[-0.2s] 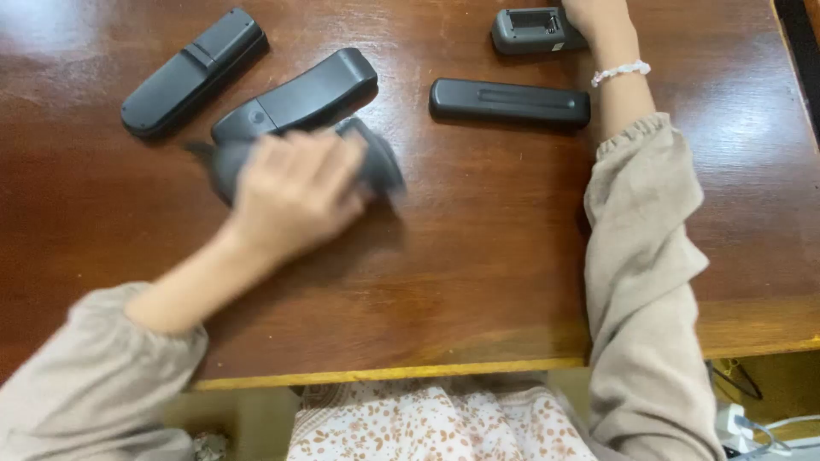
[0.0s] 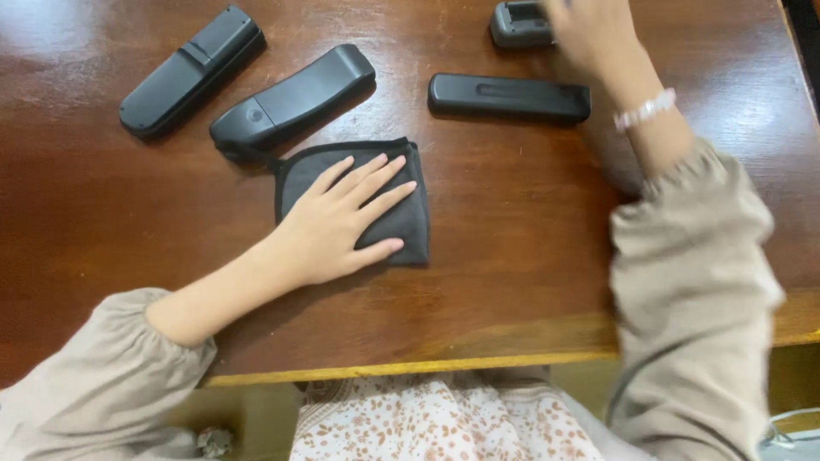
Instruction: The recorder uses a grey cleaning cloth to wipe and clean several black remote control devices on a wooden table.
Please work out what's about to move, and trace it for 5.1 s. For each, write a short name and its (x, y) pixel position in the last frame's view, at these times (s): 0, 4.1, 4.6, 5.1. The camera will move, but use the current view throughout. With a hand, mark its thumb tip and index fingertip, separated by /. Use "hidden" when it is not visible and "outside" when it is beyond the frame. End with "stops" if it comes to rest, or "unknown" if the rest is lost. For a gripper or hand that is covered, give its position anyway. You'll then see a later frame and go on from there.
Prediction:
grey cleaning cloth with black trim: (354, 205) (427, 181) (426, 180) (402, 174)
slim black remote control: (509, 97) (350, 192) (351, 181) (491, 190)

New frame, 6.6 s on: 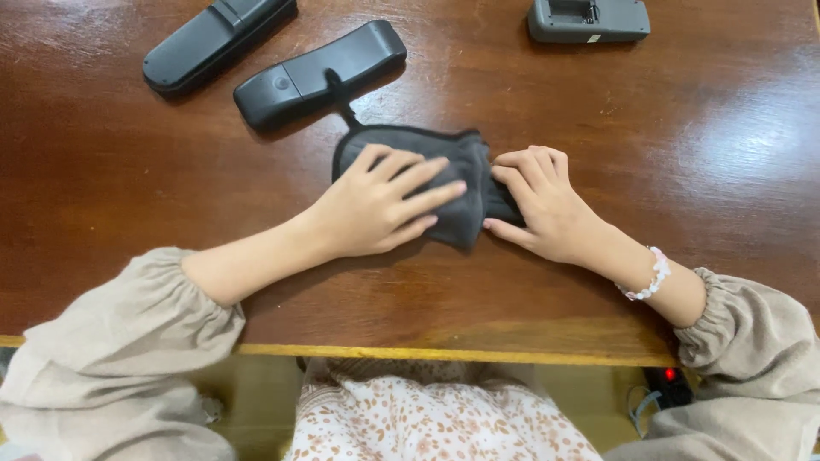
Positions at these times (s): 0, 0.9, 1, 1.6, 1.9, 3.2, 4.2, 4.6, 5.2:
left hand: (431, 217)/(456, 176) (424, 214)/(449, 166) (426, 221)/(455, 176) (427, 224)/(457, 182) (431, 238)/(466, 200) (426, 204)/(446, 163) (432, 232)/(465, 192) (430, 231)/(460, 187) (429, 223)/(457, 175)

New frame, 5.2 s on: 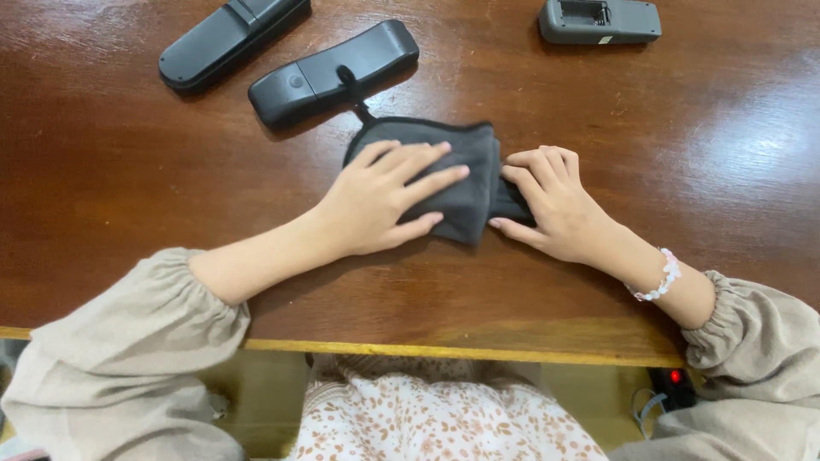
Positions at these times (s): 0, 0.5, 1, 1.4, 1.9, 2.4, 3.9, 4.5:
left hand: (437, 223)/(464, 175) (437, 224)/(465, 176) (423, 212)/(465, 190) (439, 221)/(470, 181) (436, 221)/(461, 176) (437, 220)/(457, 174) (434, 206)/(447, 144) (436, 205)/(452, 146)

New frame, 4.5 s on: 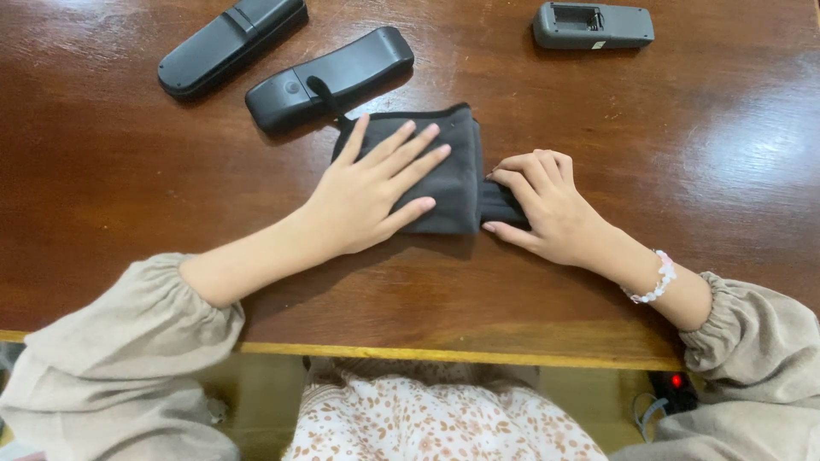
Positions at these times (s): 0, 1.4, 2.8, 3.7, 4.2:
grey cleaning cloth with black trim: (410, 170) (423, 188) stops
left hand: (431, 210)/(446, 151) (427, 231)/(451, 180) (428, 228)/(459, 185) (433, 229)/(461, 184) (426, 232)/(455, 188)
right hand: (489, 228)/(493, 175) (491, 229)/(500, 177) (489, 231)/(495, 180) (502, 234)/(513, 188) (514, 423)/(551, 423)

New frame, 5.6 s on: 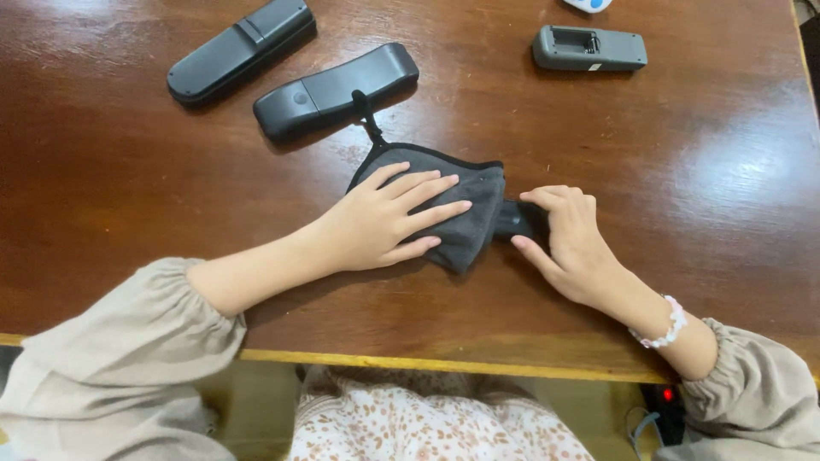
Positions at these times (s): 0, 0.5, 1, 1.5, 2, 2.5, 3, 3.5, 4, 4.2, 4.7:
left hand: (436, 244)/(466, 203) (436, 244)/(464, 203) (431, 272)/(475, 241) (435, 237)/(457, 181) stops
right hand: (520, 238)/(528, 194) (503, 255)/(513, 192) (511, 247)/(517, 196) stops

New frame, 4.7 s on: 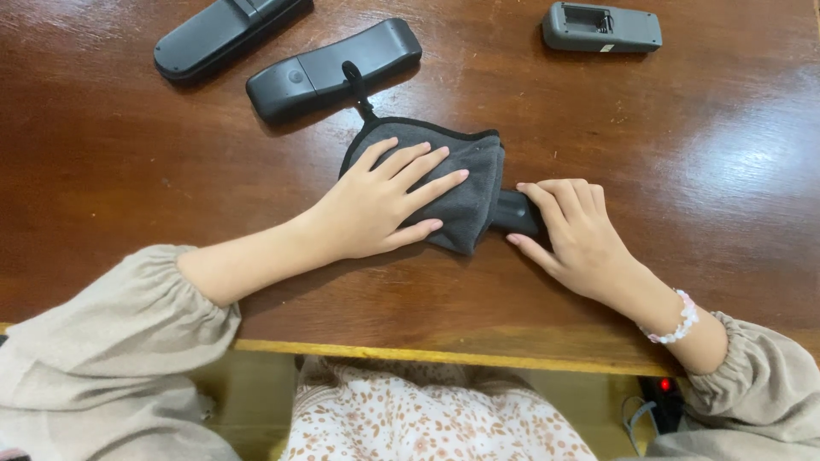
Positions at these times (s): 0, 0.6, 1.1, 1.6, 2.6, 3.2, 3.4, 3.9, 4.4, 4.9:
grey cleaning cloth with black trim: (425, 181) (426, 181) (426, 181) (424, 180) (424, 181) (425, 181) (426, 181) (442, 195) (435, 193) (431, 193)
slim black remote control: (512, 210) (513, 211) (512, 210) (512, 211) (512, 211) (512, 211) (512, 211) (528, 218) (519, 215) (518, 219)
left hand: (439, 228)/(463, 171) (439, 228)/(462, 171) (438, 228)/(461, 171) (438, 228)/(461, 171) (438, 229)/(462, 171) (437, 229)/(462, 171) (438, 228)/(461, 171) (436, 245)/(476, 208) (432, 237)/(466, 194) (427, 240)/(463, 196)

